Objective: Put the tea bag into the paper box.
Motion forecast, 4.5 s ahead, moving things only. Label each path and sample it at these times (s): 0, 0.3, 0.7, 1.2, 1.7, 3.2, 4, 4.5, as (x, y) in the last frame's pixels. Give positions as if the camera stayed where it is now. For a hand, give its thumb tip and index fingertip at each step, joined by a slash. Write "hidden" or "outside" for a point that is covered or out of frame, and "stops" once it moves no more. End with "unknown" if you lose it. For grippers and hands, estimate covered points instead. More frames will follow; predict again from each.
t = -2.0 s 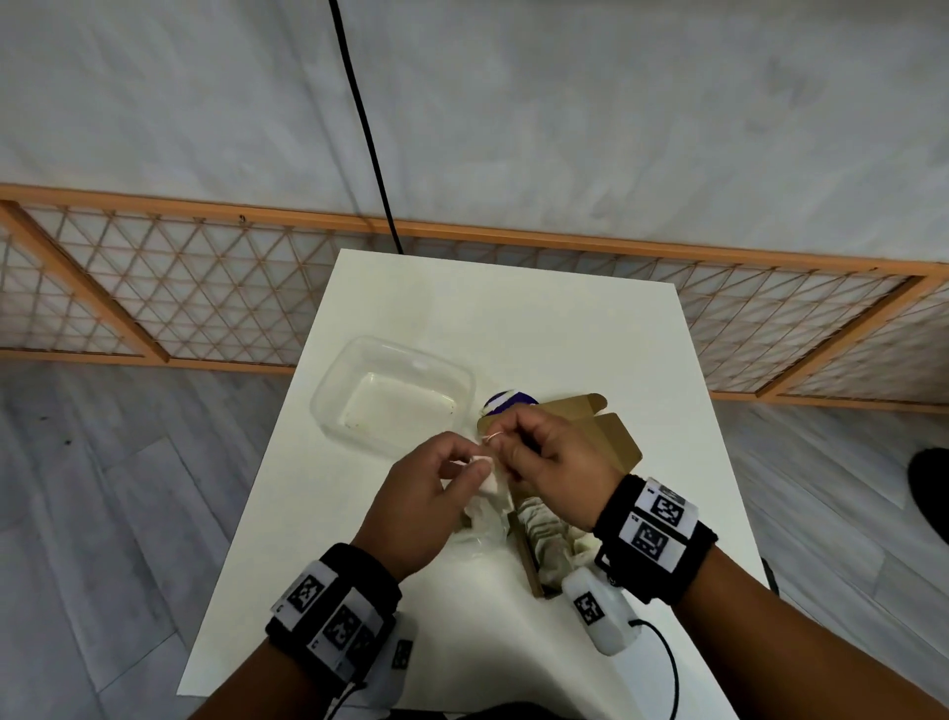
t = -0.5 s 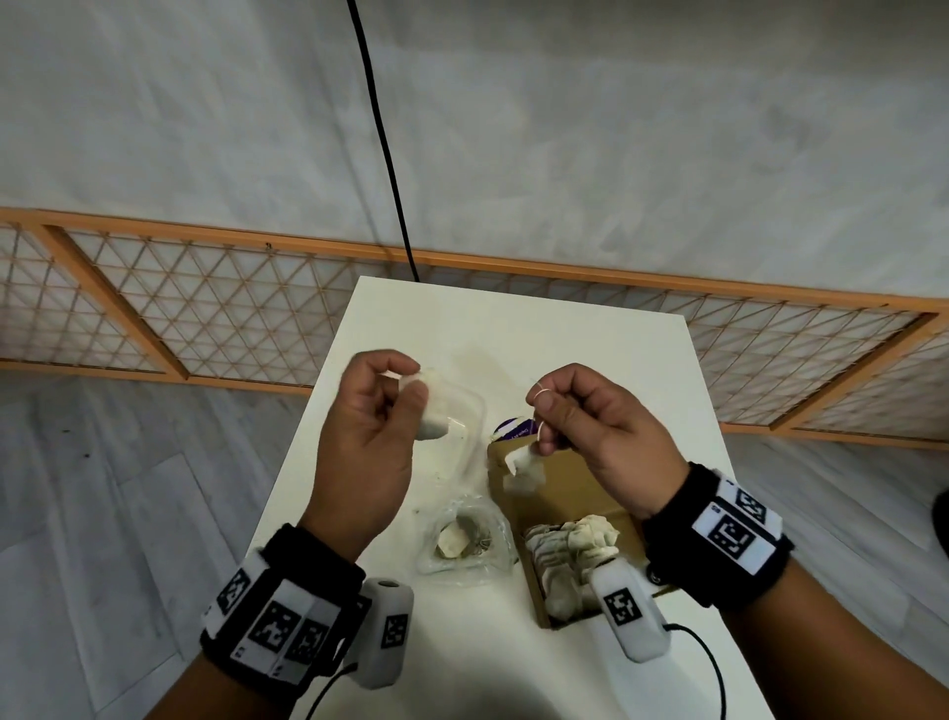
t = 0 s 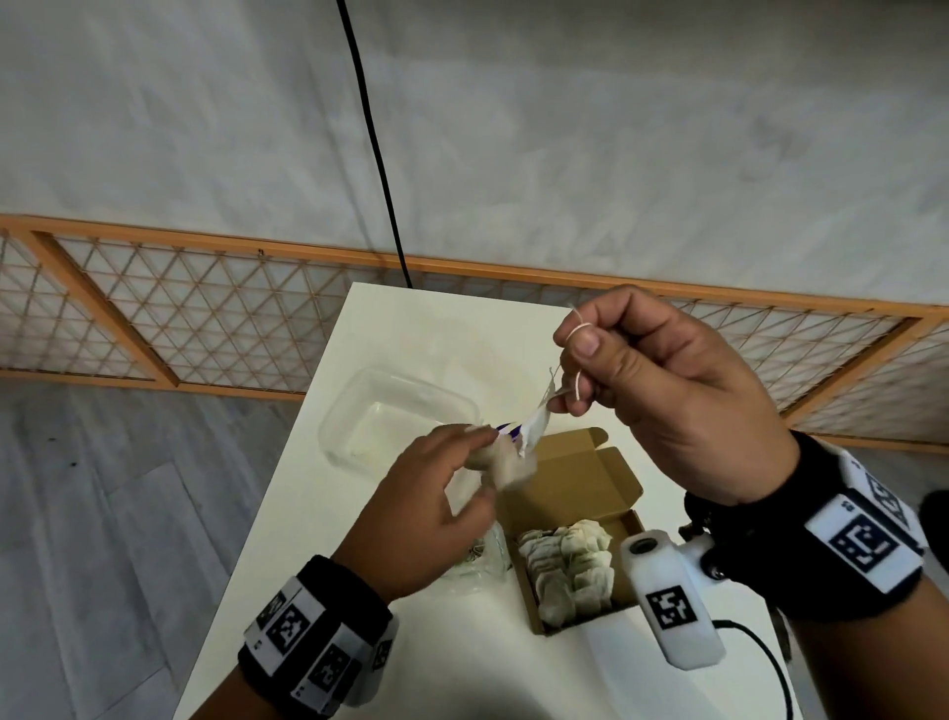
white tea bag: (509, 460) (535, 463) (509, 458) (513, 461) (526, 471) (505, 515) (481, 531) (495, 509)
left hand: (486, 485)/(502, 442) (551, 492)/(548, 466) (518, 449)/(529, 460) (513, 450)/(535, 426) (538, 475)/(533, 433) (538, 555)/(543, 547) (488, 541)/(497, 536) (481, 528)/(500, 526)
right hand: (576, 344)/(564, 345) (594, 329)/(573, 328) (618, 313)/(611, 317) (575, 341)/(573, 349) (543, 374)/(541, 383) (580, 379)/(569, 394) (564, 436)/(560, 440) (494, 477)/(501, 496)

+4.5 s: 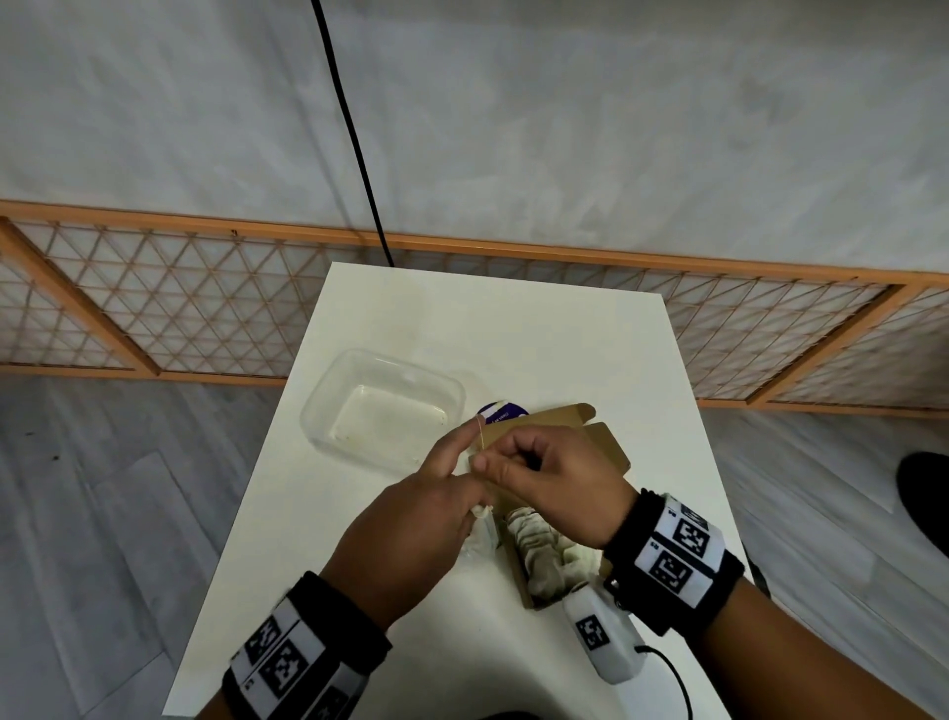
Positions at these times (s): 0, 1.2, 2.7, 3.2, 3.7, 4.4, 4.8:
brown paper box: (552, 512) (552, 512) (552, 512) (552, 512) (566, 498) (552, 506) (552, 506)
white tea bag: (479, 490) (477, 465) (604, 522) (600, 502) (600, 520) stops
white tea bag: hidden hidden hidden hidden hidden (576, 554) (574, 469)
left hand: (466, 509)/(485, 507) (488, 477)/(481, 421) (461, 532)/(453, 529) (461, 540)/(454, 537) (457, 541)/(450, 538) (496, 530)/(488, 521) (561, 463)/(556, 469)
right hand: (476, 458)/(485, 476) (498, 434)/(481, 427) (599, 501)/(598, 500) (606, 484)/(608, 482) (592, 583)/(573, 559) (578, 497)/(556, 464) (611, 412)/(546, 362)

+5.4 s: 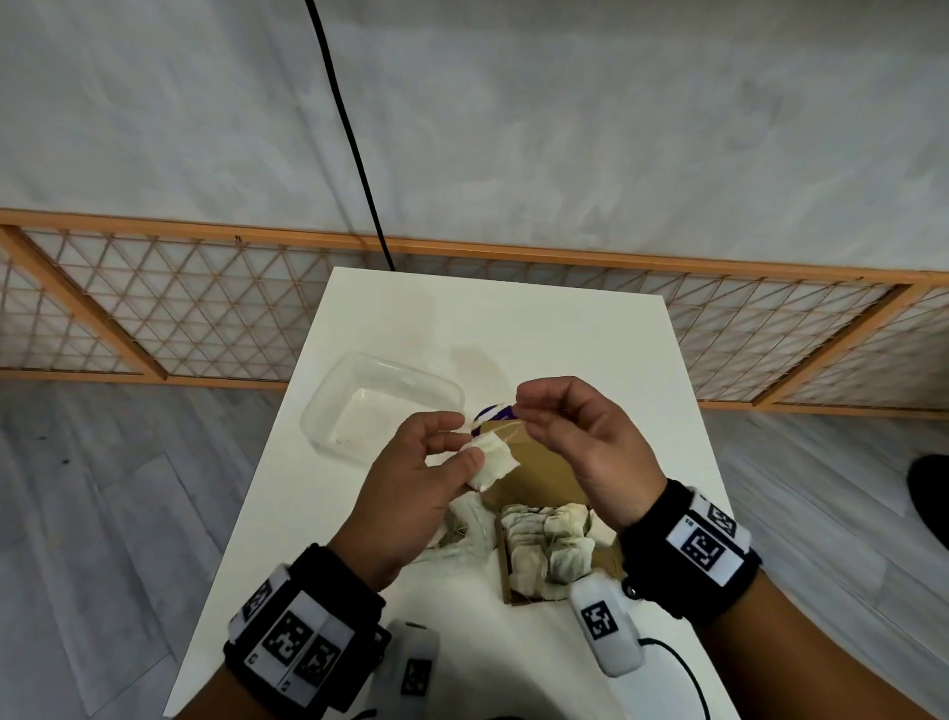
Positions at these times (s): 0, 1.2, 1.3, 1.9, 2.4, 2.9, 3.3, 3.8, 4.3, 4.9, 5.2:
white tea bag: (491, 460) (462, 446) (444, 435) (362, 465) (381, 462) (463, 453) (479, 445) (435, 432) (472, 445) (445, 415) (450, 413)
small cream tea bag: hidden (426, 530) (426, 530) (443, 492) (457, 462) (480, 409) (496, 400) (446, 391) (489, 412) (463, 372) (471, 375)
left hand: (475, 450)/(465, 419) (454, 429)/(457, 428) (433, 421)/(434, 428) (355, 445)/(361, 445) (375, 441)/(383, 439) (457, 429)/(465, 422) (472, 423)/(483, 414) (434, 409)/(436, 407) (469, 431)/(473, 430) (443, 398)/(451, 390) (452, 404)/(457, 398)
right hand: (543, 427)/(525, 392) (476, 453)/(464, 436) (458, 467)/(449, 456) (442, 544)/(423, 519) (463, 476)/(463, 449) (512, 402)/(493, 395) (524, 391)/(512, 389) (494, 434)/(490, 445) (531, 342)/(536, 364) (520, 380)/(519, 382) (475, 385)/(485, 385)

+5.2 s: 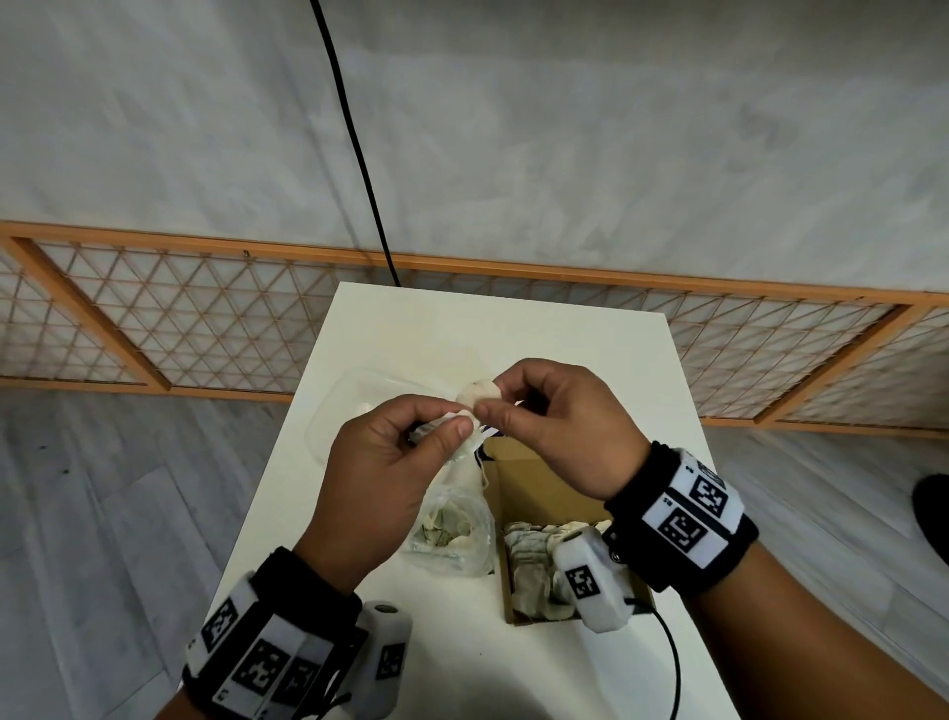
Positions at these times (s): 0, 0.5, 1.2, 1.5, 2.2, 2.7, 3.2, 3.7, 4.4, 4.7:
white tea bag: (457, 432) (463, 440) (466, 461) (461, 459) (479, 447) (470, 463) (479, 472) (503, 486) (612, 579) (606, 562)
small cream tea bag: (479, 396) (470, 401) (489, 430) (478, 421) (489, 407) hidden hidden hidden hidden hidden
left hand: (459, 423)/(464, 417) (464, 418)/(473, 420) (469, 433)/(475, 428) (464, 428)/(468, 427) (466, 433)/(495, 427) (466, 435)/(486, 440) (467, 454)/(474, 436) (495, 461)/(496, 460) (426, 535)/(426, 519) (426, 545)/(435, 528)
right hand: (482, 405)/(491, 404) (494, 411)/(480, 419) (504, 424)/(491, 427) (494, 418)/(480, 447) (507, 410)/(493, 423) (477, 471)/(479, 475) (512, 462)/(514, 471) (510, 457)/(504, 478) (617, 577)/(627, 590) (614, 546)/(610, 542)

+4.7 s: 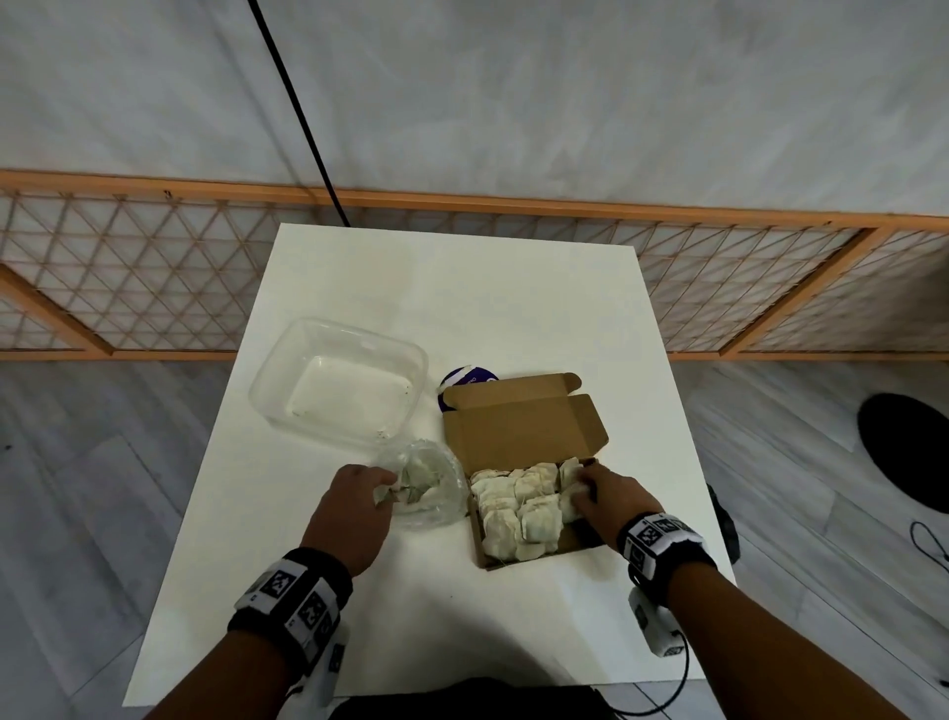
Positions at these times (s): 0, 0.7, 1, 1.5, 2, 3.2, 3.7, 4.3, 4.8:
white tea bag: hidden hidden hidden (421, 420) (433, 389) (465, 449) (381, 374) (430, 366) (411, 370)
left hand: (388, 499)/(397, 481) (422, 502)/(436, 471) (403, 500)/(417, 470) (391, 498)/(392, 473) (426, 416)/(432, 404) (463, 444)/(470, 436) (385, 361)/(384, 337) (398, 362)/(398, 351) (382, 352)/(404, 351)
right hand: (580, 485)/(577, 481) (432, 489)/(435, 490) (418, 500)/(416, 487) (451, 431)/(446, 432) (460, 406)/(451, 397) (468, 351)/(493, 355) (458, 380)/(473, 342) (433, 364)/(446, 350) (401, 368)/(426, 367)

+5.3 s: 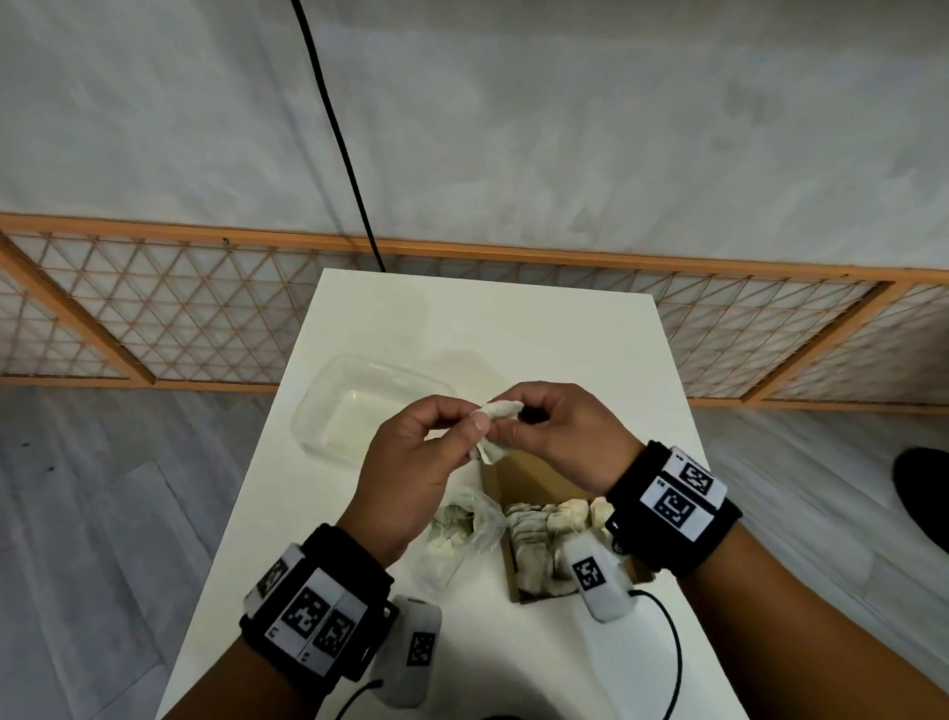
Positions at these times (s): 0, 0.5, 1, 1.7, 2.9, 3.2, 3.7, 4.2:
white tea bag: (495, 425) (615, 507) (609, 556) (615, 554) hidden hidden hidden hidden
white tea bag: hidden hidden hidden hidden (494, 457) (495, 459) (471, 438) (471, 429)
left hand: (478, 415)/(480, 418) (444, 497)/(442, 491) (429, 537)/(432, 521) (422, 538)/(440, 526) (427, 499)/(436, 467) (479, 456)/(494, 427) (450, 421)/(458, 424) (463, 419)/(469, 426)
right hand: (487, 425)/(487, 416) (616, 511)/(638, 518) (613, 559)/(629, 566) (461, 533)/(443, 528) (502, 456)/(488, 464) (499, 456)/(470, 459) (501, 431)/(490, 432) (488, 426)/(491, 432)

